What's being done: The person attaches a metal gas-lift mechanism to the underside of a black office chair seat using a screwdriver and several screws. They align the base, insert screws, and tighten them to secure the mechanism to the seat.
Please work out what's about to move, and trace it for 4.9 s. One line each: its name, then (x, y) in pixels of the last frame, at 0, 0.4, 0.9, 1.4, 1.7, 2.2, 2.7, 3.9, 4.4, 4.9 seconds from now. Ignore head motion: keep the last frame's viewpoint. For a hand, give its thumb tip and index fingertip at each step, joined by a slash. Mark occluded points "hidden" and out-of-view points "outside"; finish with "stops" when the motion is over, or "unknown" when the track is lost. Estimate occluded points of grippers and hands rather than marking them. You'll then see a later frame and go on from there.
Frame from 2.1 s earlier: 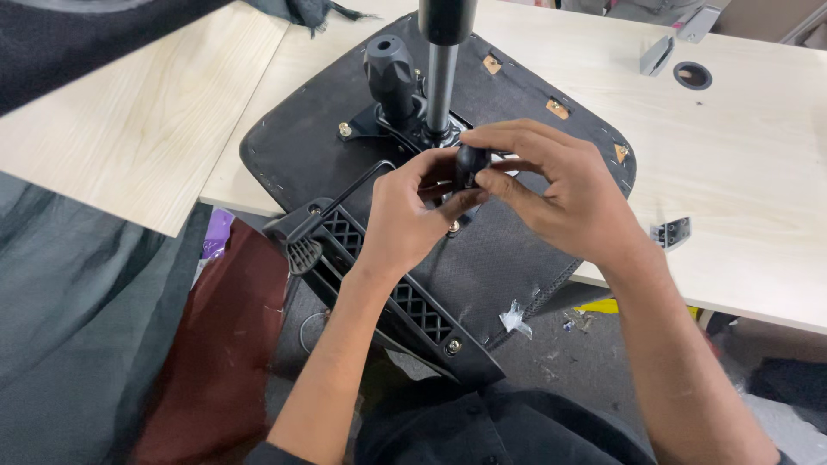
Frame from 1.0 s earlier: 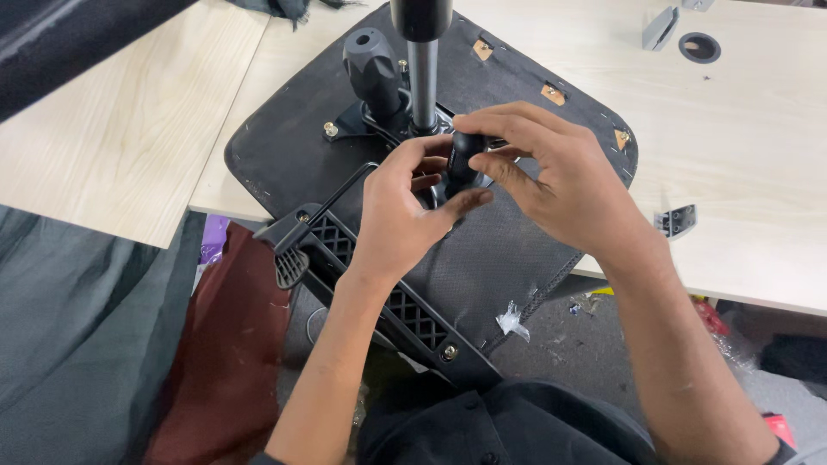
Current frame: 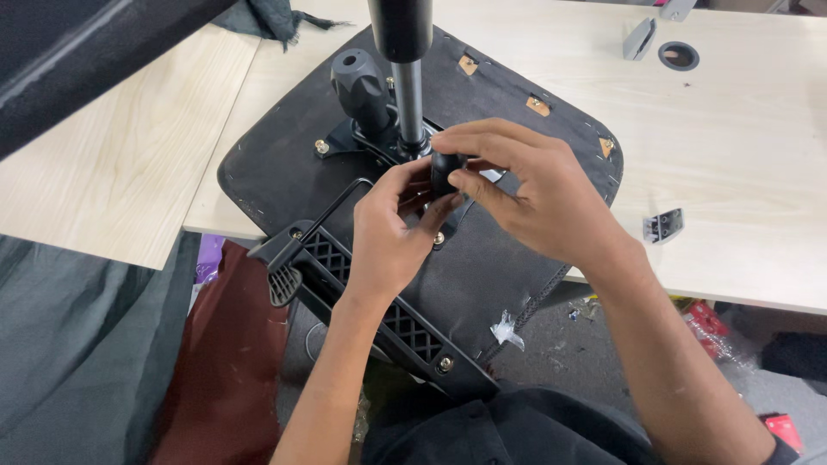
left hand: (459, 199)/(439, 159) (457, 199)/(439, 158) (455, 198)/(436, 156) (458, 200)/(433, 168) (456, 197)/(437, 161) (463, 205)/(459, 190) (442, 236)/(438, 225) (452, 238)/(438, 225) (484, 184)/(469, 181) (485, 191)/(472, 202)
right hand: (451, 184)/(436, 147) (446, 194)/(432, 150) (445, 185)/(429, 138) (447, 193)/(424, 151) (445, 187)/(436, 147) (438, 188)/(422, 142) (461, 184)/(434, 139) (446, 183)/(431, 143) (430, 204)/(421, 158) (429, 205)/(425, 157)

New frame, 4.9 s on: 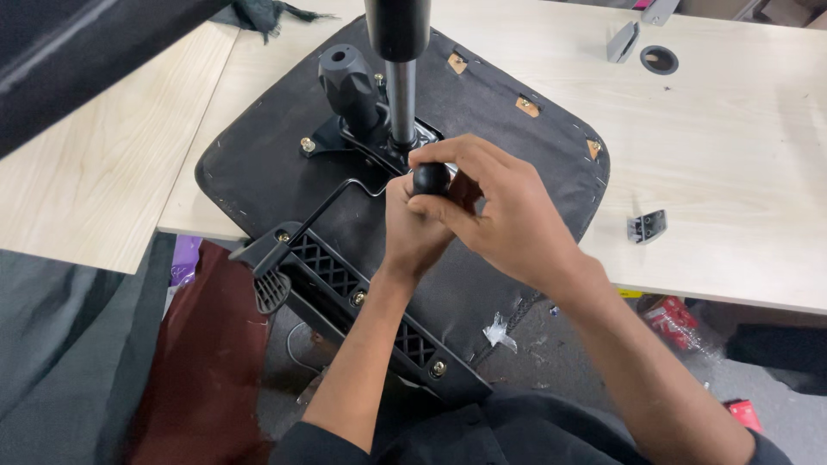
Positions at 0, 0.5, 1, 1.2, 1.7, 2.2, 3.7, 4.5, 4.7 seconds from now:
black-handled screwdriver: (430, 182) (429, 189) (424, 184) (422, 184) (423, 179) (426, 177) (517, 189) (534, 172) (531, 162)
black office chair seat with gas-lift mechanism: (401, 189) (401, 189) (401, 189) (401, 189) (401, 189) (401, 189) (401, 189) (421, 191) (419, 192)
left hand: (476, 195)/(462, 206) (472, 176)/(455, 176) (463, 180)/(451, 208) (466, 182)/(447, 214) (464, 188)/(442, 215) (466, 191)/(437, 216) (433, 236)/(404, 215) (401, 258)/(333, 239) (377, 266)/(310, 256)
right hand: (420, 209)/(417, 161) (428, 207)/(415, 162) (412, 211)/(408, 160) (408, 209)/(412, 159) (406, 204)/(419, 155) (407, 198)/(421, 150) (498, 202)/(507, 167) (524, 188)/(539, 154) (520, 176)/(539, 144)

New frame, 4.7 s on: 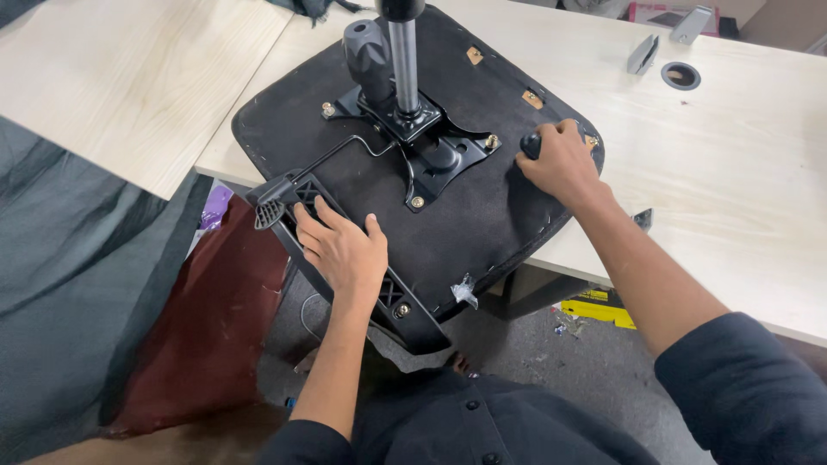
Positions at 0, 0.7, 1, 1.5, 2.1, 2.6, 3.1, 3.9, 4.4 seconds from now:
black-handled screwdriver: (531, 146) (561, 132) (554, 141) (599, 139) (586, 36) (557, 53) (554, 56) (545, 62) (539, 67)
black office chair seat with gas-lift mechanism: (416, 156) (422, 157) (426, 154) (446, 137) (597, 62) stops
left hand: (372, 219)/(314, 201) (359, 221)/(312, 197) (355, 217)/(312, 191) (486, 182)/(472, 157) (514, 159)/(494, 140) (520, 147)/(504, 136) (512, 144)/(503, 138) (515, 146)/(500, 143) (512, 144)/(497, 148)
right hand: (519, 158)/(541, 131) (528, 154)/(575, 126) (529, 153)/(572, 134) (537, 110)/(554, 130) outside/(582, 4) (552, 1)/(541, 36) (545, 11)/(536, 41) (544, 26)/(512, 43) (535, 49)/(541, 38)

